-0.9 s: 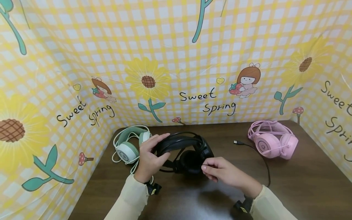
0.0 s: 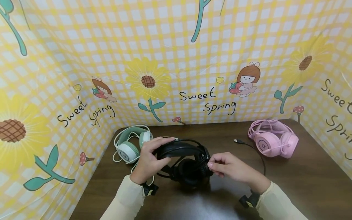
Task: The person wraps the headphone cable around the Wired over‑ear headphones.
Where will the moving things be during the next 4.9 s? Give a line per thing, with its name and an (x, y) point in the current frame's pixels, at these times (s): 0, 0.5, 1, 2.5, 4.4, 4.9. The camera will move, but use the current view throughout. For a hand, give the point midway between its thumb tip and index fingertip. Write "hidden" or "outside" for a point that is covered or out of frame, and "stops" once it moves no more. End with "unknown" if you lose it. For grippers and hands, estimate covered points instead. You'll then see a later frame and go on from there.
black over-ear headphones with cable: (186, 162) (187, 168) (187, 173) (199, 185) (206, 168) (205, 158)
left hand: (167, 147) (170, 151) (169, 156) (167, 157) (161, 141) (160, 138)
right hand: (204, 167) (210, 165) (215, 161) (213, 158) unknown

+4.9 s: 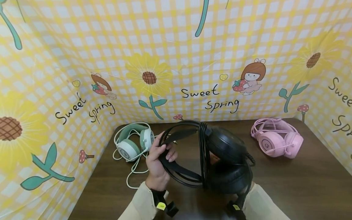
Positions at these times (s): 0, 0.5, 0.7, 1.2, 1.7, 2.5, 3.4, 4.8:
black over-ear headphones with cable: (208, 159) (197, 145) (195, 144) (190, 138) (186, 136) (183, 134) (180, 137) (187, 154)
left hand: (161, 138) (150, 134) (148, 133) (145, 132) (144, 131) (143, 128) (148, 131) (167, 144)

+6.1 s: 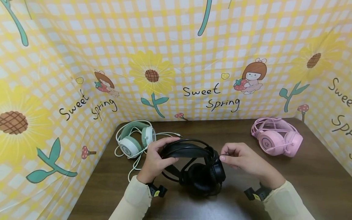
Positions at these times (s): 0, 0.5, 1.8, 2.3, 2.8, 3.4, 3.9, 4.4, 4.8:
black over-ear headphones with cable: (195, 166) (197, 176) (199, 183) (200, 183) (199, 179) (198, 178) (199, 173) stops
left hand: (173, 148) (177, 154) (179, 158) (179, 157) (177, 155) (178, 152) (176, 146) (177, 144) (178, 143)
right hand: (215, 158) (220, 160) (216, 156) (213, 158) (209, 152) (207, 155) (206, 153) (200, 162) (200, 159)

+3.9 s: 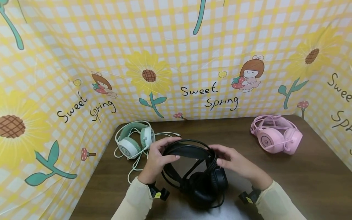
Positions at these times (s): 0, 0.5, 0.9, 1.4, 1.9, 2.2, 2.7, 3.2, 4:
black over-ear headphones with cable: (197, 173) (197, 173) (197, 172) (197, 174) (199, 171) (200, 170) (202, 166) (206, 155) (209, 147)
left hand: (174, 146) (175, 144) (176, 143) (175, 143) (176, 144) (175, 144) (164, 145) (148, 140) (123, 132)
right hand: (204, 153) (199, 162) (198, 159) (199, 159) (201, 158) (202, 156) (206, 151) (211, 143) (213, 137)

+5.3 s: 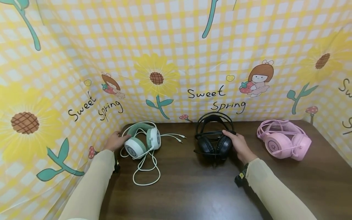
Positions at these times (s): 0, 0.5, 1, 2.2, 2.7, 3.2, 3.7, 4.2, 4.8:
black over-ear headphones with cable: (214, 139) (210, 138) (209, 141) (230, 160) stops
mint green over-ear headphones with cable: (142, 140) (142, 140) (141, 139) (150, 145) (169, 149) (188, 145) (189, 148) (189, 140) (202, 143)
left hand: (121, 132) (121, 134) (121, 131) (129, 121) (147, 122) (157, 120) (155, 121) (153, 120) (171, 120)
right hand: (219, 132) (219, 132) (219, 131) (229, 135) (226, 131) (217, 126) unknown

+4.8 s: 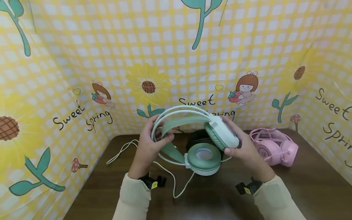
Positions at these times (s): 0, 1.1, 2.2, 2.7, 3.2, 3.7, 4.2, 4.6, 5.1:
mint green over-ear headphones with cable: (195, 139) (187, 133) (190, 133) (196, 134) (193, 131) (193, 131) (194, 137) (191, 143) (204, 160)
left hand: (163, 124) (156, 126) (168, 132) (176, 136) (174, 135) (177, 136) (180, 134) (177, 134) (181, 140)
right hand: (215, 130) (214, 133) (204, 151) (203, 149) (200, 146) (198, 146) (199, 154) (207, 151) (219, 157)

